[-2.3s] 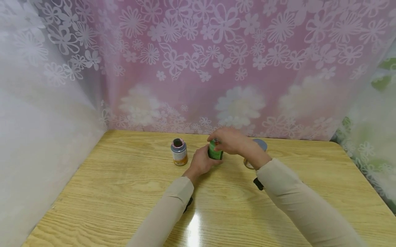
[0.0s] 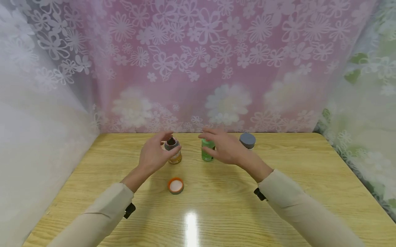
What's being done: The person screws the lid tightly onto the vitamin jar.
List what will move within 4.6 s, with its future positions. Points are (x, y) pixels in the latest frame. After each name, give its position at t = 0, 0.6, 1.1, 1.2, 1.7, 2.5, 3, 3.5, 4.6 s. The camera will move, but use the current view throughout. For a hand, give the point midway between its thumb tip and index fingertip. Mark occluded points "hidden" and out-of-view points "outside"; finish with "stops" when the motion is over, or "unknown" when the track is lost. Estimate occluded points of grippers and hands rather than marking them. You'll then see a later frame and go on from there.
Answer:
gray lid with orange inside: (176, 185) (176, 185) (176, 185) (176, 185) (176, 185) (174, 186) (173, 186) (174, 185) (180, 163)
left hand: (183, 140) (172, 145) (176, 148) (177, 149) (179, 150) stops
right hand: (205, 144) (190, 164) (184, 176) (184, 179) (178, 184) (175, 188) (176, 189) (176, 187) (177, 164)

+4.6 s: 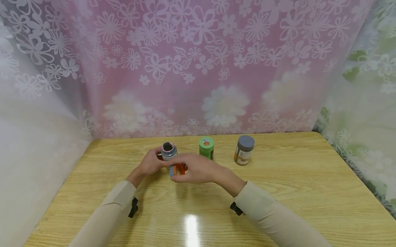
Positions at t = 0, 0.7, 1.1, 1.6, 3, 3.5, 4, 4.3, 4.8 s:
gray lid with orange inside: (177, 170) (175, 143) (170, 139) (168, 142) (166, 145) stops
right hand: (174, 172) (175, 143) (173, 138) (171, 144) (164, 146) (165, 151) (167, 145) (160, 141) (164, 149)

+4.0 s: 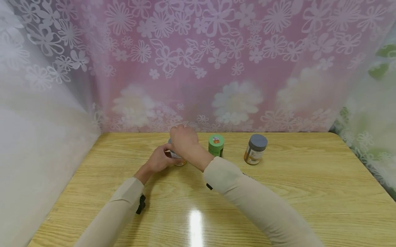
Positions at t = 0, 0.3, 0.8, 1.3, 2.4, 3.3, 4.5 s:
right hand: (176, 142) (169, 138) (173, 146) (175, 146) (174, 146) (176, 137) (173, 144)

